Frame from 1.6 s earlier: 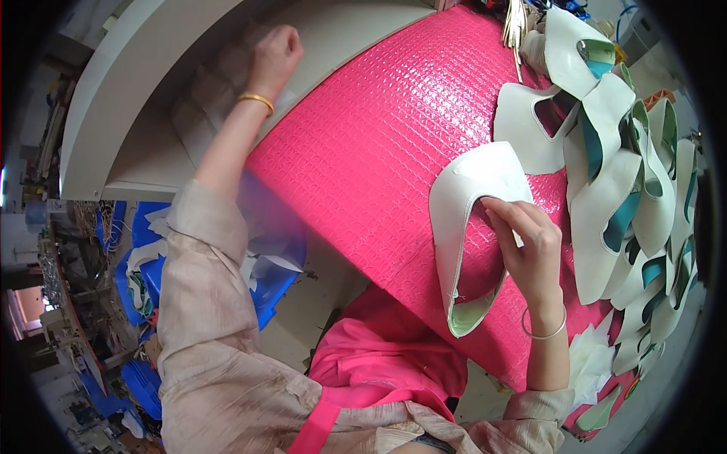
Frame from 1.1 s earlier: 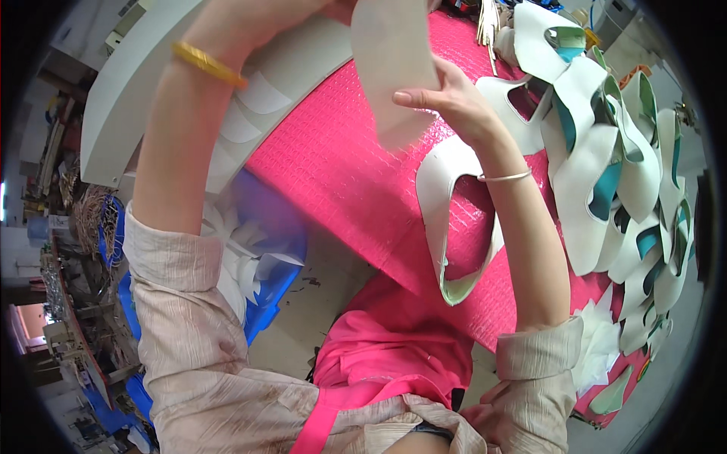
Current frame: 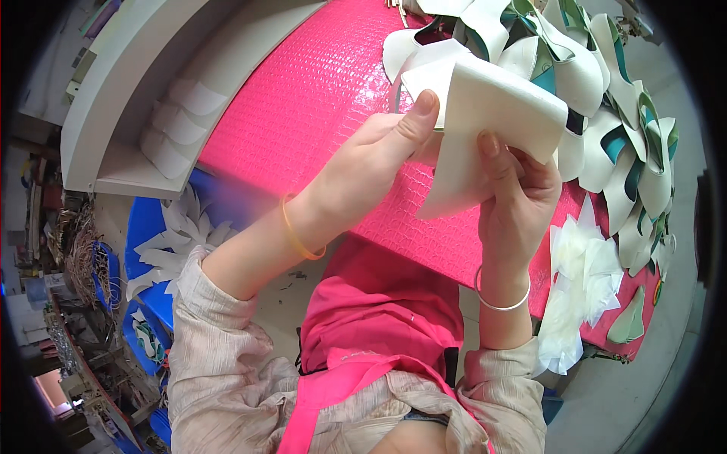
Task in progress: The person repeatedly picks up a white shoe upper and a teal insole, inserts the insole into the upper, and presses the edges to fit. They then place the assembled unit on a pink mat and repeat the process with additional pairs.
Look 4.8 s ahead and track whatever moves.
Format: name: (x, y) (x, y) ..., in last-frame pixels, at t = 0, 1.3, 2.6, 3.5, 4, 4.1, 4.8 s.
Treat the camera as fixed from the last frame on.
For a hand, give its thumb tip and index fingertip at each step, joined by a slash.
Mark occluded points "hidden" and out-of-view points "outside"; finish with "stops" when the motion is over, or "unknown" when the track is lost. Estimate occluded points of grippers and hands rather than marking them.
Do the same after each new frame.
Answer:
white shoe upper with green and teal lining: (429, 75) (425, 121) (430, 147) (458, 157) (418, 133) (414, 132) (440, 147)
curved white sheet piece: (488, 119) (475, 78) hidden hidden hidden hidden hidden
left hand: (426, 85)/(474, 130) (508, 14)/(510, 36) (411, 180)/(415, 161) (418, 195)/(422, 191) (372, 107)/(400, 118) (370, 103)/(402, 116) (445, 213)/(441, 197)
right hand: (491, 148)/(498, 112) (442, 127)/(471, 104) (431, 147)/(439, 136) (505, 106)/(485, 114) (407, 192)/(404, 173) (416, 192)/(410, 181) (485, 171)/(456, 166)

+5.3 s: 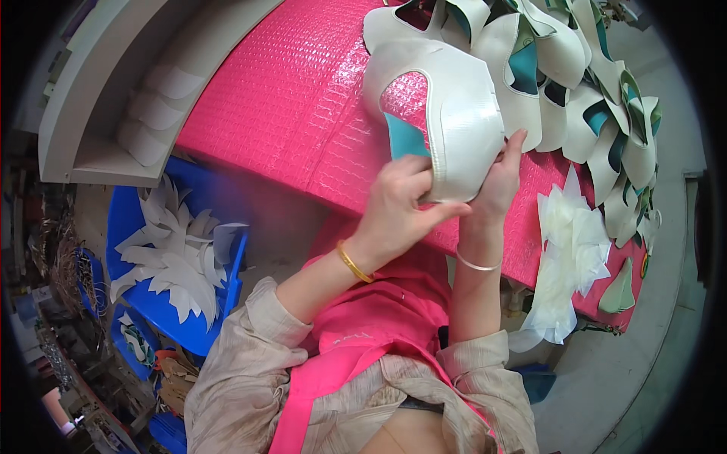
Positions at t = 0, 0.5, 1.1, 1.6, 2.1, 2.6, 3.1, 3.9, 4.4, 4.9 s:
white shoe upper with green and teal lining: (457, 119) (412, 76) (403, 147) (415, 75) (483, 109) (432, 113) (420, 118) (420, 124) (429, 150) (430, 150)
left hand: (456, 196)/(452, 181) (376, 110)/(361, 82) (359, 105)/(377, 109) (323, 47)/(400, 12) (392, 65)/(445, 60) (410, 161)/(442, 141) (379, 163)/(421, 142) (403, 180)/(418, 157) (426, 196)/(428, 182) (429, 197)/(445, 172)
right hand: (508, 129)/(466, 112) (397, 102)/(398, 89) (462, 70)/(442, 95) (450, 116)/(500, 69) (548, 31)/(517, 33) (469, 49)/(466, 74) (444, 39)/(449, 60) (427, 170)/(422, 129) (484, 195)/(481, 190) (476, 191)/(473, 187)

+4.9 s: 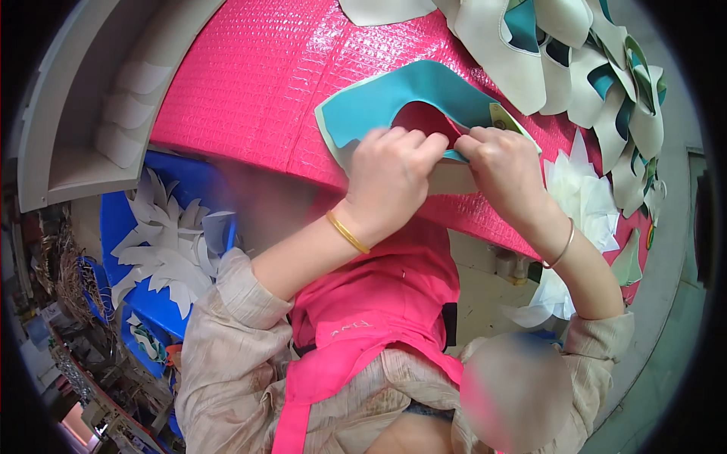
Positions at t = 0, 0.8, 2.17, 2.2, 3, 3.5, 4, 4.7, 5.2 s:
white shoe upper with green and teal lining: (420, 113) (425, 130) (367, 109) (368, 109) (361, 120) (370, 118) (377, 110) (475, 92) (480, 87)
left hand: (423, 167)/(439, 138) (414, 168)/(421, 161) (394, 144)/(373, 142) (393, 144)/(372, 142) (399, 182)/(405, 155) (422, 179)/(426, 152) (444, 172)/(447, 145) (461, 155)/(454, 153) (444, 153)/(439, 152)
right hand: (476, 157)/(472, 153) (482, 160)/(479, 159) (417, 148)/(427, 126) (417, 148)/(427, 126) (416, 138)/(418, 126) (443, 127)/(434, 117) (463, 124)/(448, 106) (502, 122)/(476, 87) (505, 140)/(491, 131)

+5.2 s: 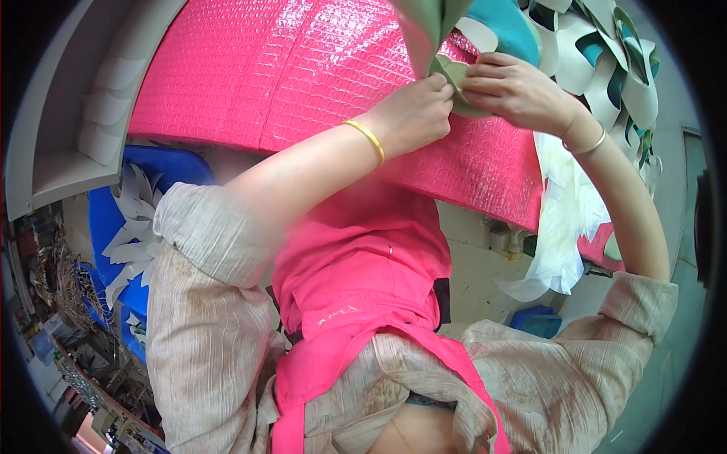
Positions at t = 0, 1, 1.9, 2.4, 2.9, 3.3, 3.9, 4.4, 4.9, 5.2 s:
white shoe upper with green and teal lining: (460, 51) (444, 79) (455, 73) (466, 76) (396, 84) (394, 86) (407, 85) (415, 82) stops
left hand: (425, 120)/(420, 120) (405, 144)/(405, 140) (418, 154)/(431, 133) (407, 161)/(404, 153) (369, 172)/(379, 143) (388, 172)/(395, 140) (403, 170)/(411, 137) (419, 166)/(423, 131) (442, 163)/(441, 126) (448, 156)/(446, 122)
right hand: (490, 104)/(474, 95) (437, 122)/(441, 107) (447, 119)/(444, 103) (481, 120)/(464, 99) (399, 123)/(390, 100) (415, 121)/(401, 101) (425, 119)/(414, 105) (432, 115)/(414, 99) (449, 111)/(435, 88) (455, 102)/(444, 86)

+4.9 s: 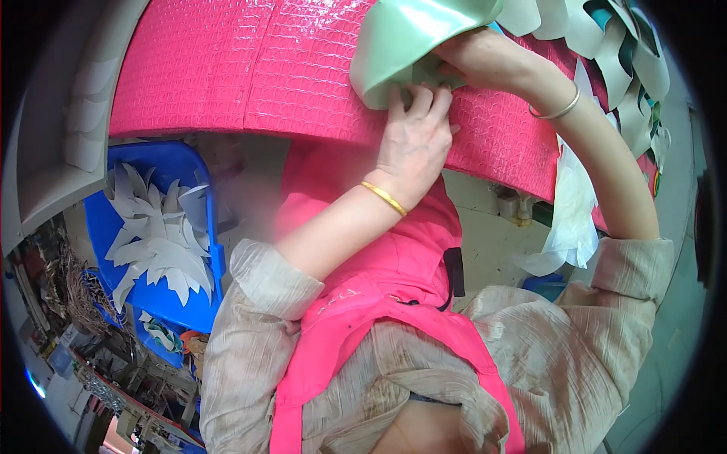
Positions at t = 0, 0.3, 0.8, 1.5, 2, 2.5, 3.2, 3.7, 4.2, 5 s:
white shoe upper with green and teal lining: (415, 40) (415, 42) (419, 46) (440, 17) (445, 74) (458, 44) (346, 61) (378, 66) (410, 128) (385, 104)
left hand: (448, 128)/(445, 87) (454, 120)/(450, 83) (468, 112)/(461, 78) (368, 118)/(362, 99) (415, 158)/(428, 121) (476, 175)/(477, 138) outside outside (317, 136)/(318, 120) (355, 191)/(354, 180)
right hand: (452, 71)/(435, 48) (458, 62)/(444, 45) (438, 34)/(425, 21) (390, 104)/(374, 67) (507, 157)/(490, 123) (507, 158)/(492, 140) (380, 81)/(366, 73) (455, 44)/(447, 31) (480, 101)/(462, 87) (401, 6)/(403, 5)

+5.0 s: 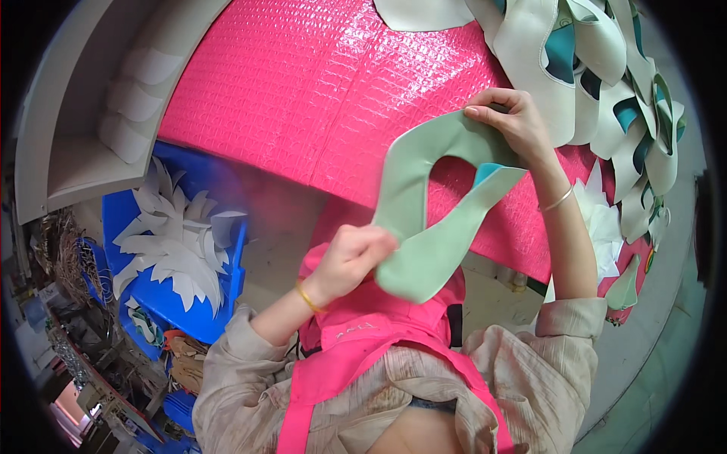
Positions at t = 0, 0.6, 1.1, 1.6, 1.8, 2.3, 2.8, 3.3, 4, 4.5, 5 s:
white shoe upper with green and teal lining: (437, 199) (436, 197) (434, 203) (438, 196) (444, 192) (452, 188) (475, 209) (470, 217) (472, 214) (479, 209) (492, 196)
left hand: (400, 265)/(398, 254) (419, 223)/(423, 194) (416, 215)/(417, 187) (425, 187)/(431, 159) (427, 181)/(433, 153) (437, 174)/(445, 146) (507, 304)/(517, 275) (445, 225)/(458, 195) (467, 208)/(471, 189) (477, 201)/(476, 191) (482, 198)/(481, 192)
right hand: (468, 111)/(469, 107) (431, 163)/(421, 148) (417, 146)/(416, 128) (433, 137)/(432, 121) (445, 135)/(441, 115) (455, 125)/(452, 111) (471, 175)/(463, 158) (468, 164)/(466, 149) (481, 159)/(481, 146) (493, 154)/(490, 138) (517, 188)/(522, 165)

